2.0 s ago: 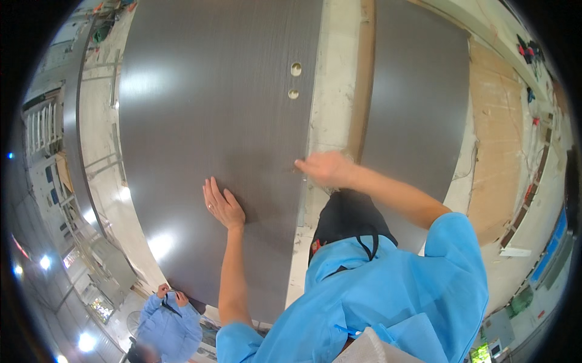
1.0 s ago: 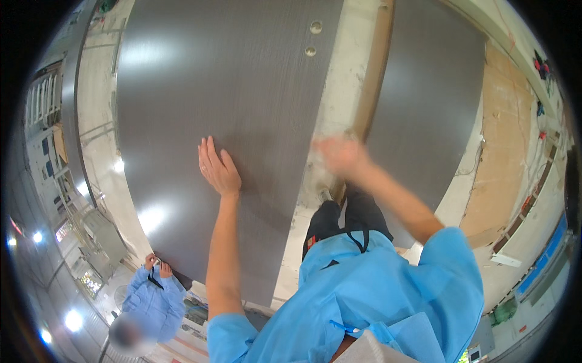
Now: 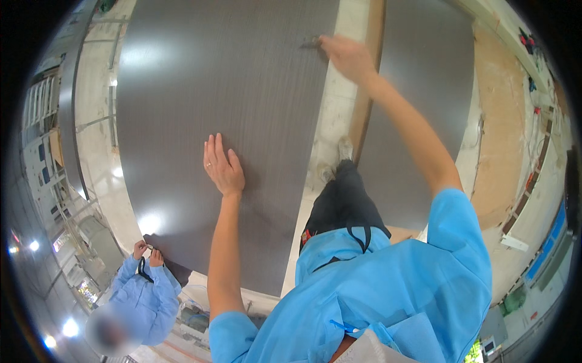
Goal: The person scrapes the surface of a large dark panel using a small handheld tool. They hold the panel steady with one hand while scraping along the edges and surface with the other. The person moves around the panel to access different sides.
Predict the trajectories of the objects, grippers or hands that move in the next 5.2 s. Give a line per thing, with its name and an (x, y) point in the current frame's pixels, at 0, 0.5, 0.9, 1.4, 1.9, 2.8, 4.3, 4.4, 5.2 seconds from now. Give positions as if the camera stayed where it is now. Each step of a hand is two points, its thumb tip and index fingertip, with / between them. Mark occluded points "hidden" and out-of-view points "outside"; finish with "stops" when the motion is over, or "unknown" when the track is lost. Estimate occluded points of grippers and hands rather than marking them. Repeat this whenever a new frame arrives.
small dark metal scraper blade: (315, 42) (330, 4) (320, 73) (323, 63) (304, 154) (316, 110) (311, 167) (310, 167) (278, 293)
left hand: (229, 151)/(217, 135) (227, 155)/(216, 140) (228, 157)/(216, 141) (228, 150)/(216, 135) (232, 213)/(222, 200) (227, 252)/(216, 242) (226, 247)/(215, 238) stops
right hand: (326, 48)/(322, 40) (337, 11)/(333, 5) (326, 84)/(318, 71) (326, 75)/(321, 64) (307, 159)/(299, 151) (316, 119)/(317, 109) (308, 172)/(310, 163) (309, 170)/(310, 161) (285, 288)/(278, 287)

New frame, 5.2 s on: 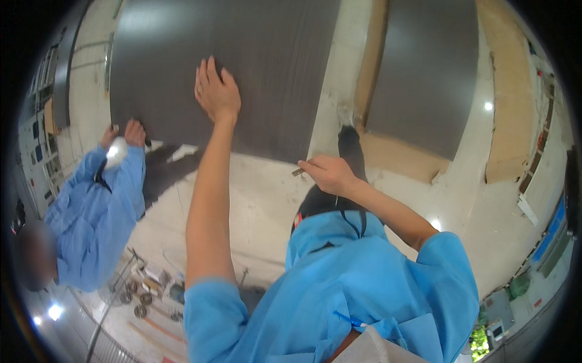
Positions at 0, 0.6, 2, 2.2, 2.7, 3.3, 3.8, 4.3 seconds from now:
small dark metal scraper blade: (299, 171) hidden (348, 156) (343, 143) (335, 21) outside (307, 136) outside
left hand: (224, 71)/(210, 58) (223, 80)/(209, 67) (314, 123)/(320, 99) (310, 144)/(315, 120) (241, 76)/(226, 58) (238, 77)/(222, 60) (240, 69)/(223, 52) (237, 79)/(221, 62)
right hand: (311, 164)/(301, 155) outside (344, 163)/(345, 160) (339, 149)/(339, 142) (337, 25)/(336, 15) outside (320, 145)/(307, 132) (350, 0)/outside

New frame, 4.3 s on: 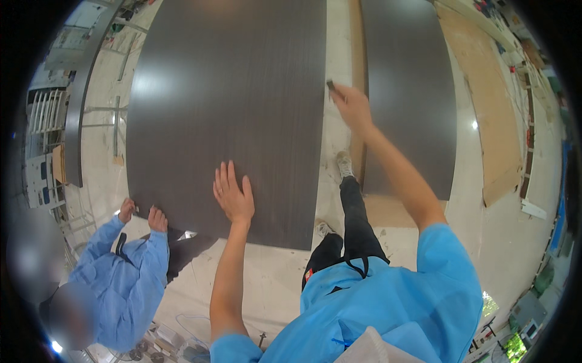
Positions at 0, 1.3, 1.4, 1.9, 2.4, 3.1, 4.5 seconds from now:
small dark metal scraper blade: (331, 86) (320, 72) (329, 21) hidden hidden (357, 215) (327, 252)
left hand: (245, 178)/(230, 163) (244, 194)/(227, 179) (244, 195)/(227, 180) (247, 190)/(230, 174) (246, 175)/(230, 160) (312, 212)/(310, 190) (322, 255)/(325, 252)
right hand: (332, 93)/(330, 84) (330, 76)/(322, 69) (331, 30)/(328, 26) (333, 44)/(333, 43) (321, 198)/(313, 190) (358, 221)/(360, 218) (329, 249)/(332, 250)

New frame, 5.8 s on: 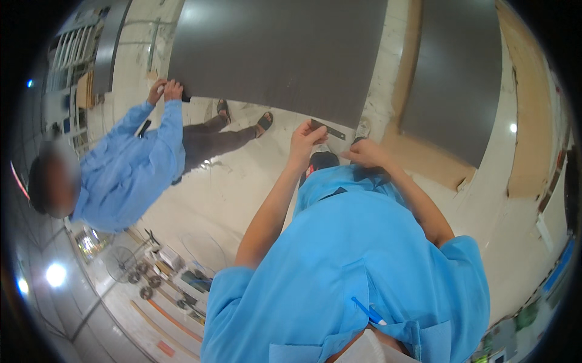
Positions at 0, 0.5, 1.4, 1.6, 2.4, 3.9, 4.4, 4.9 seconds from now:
small dark metal scraper blade: (328, 130) (236, 72) (262, 66) (254, 71) (255, 70) (342, 126) (342, 125) (352, 125)
left hand: (322, 126)/(322, 126) (232, 63)/(230, 66) (263, 61)/(261, 64) (256, 65)/(254, 67) (256, 65)/(253, 68) (339, 116)/(340, 114) (341, 114)/(343, 113) (348, 115)/(350, 114)
right hand: (346, 157)/(352, 157) (320, 89)/(334, 70) (314, 90)/(327, 92) (315, 89)/(327, 91) (319, 88)/(331, 94) (343, 137)/(348, 135) (343, 137)/(346, 134) (351, 140)/(355, 136)

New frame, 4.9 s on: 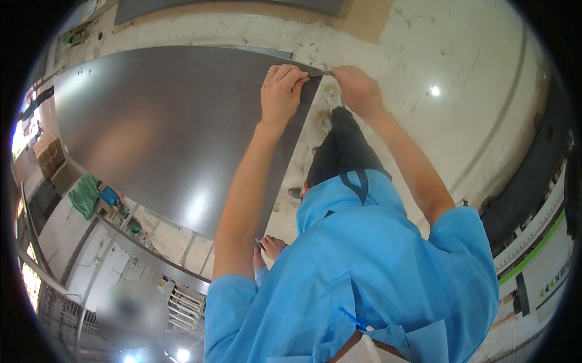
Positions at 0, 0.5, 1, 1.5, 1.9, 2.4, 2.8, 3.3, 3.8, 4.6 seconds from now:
small dark metal scraper blade: (319, 74) (317, 73) (311, 103) (326, 95) (320, 50) (266, 31) (257, 25) stops
left hand: (305, 78)/(304, 76) (303, 77)/(302, 75) (298, 106)/(297, 103) (314, 107)/(304, 97) (315, 110)/(303, 93) (287, 131)/(268, 121) (245, 178)/(227, 180) stops
right hand: (340, 77)/(335, 71) (338, 79)/(333, 74) (329, 106)/(324, 100) (334, 94)/(330, 88) (329, 57)/(329, 50) (272, 45)/(279, 41) (262, 37)/(270, 23) (257, 31)/(264, 15) stops

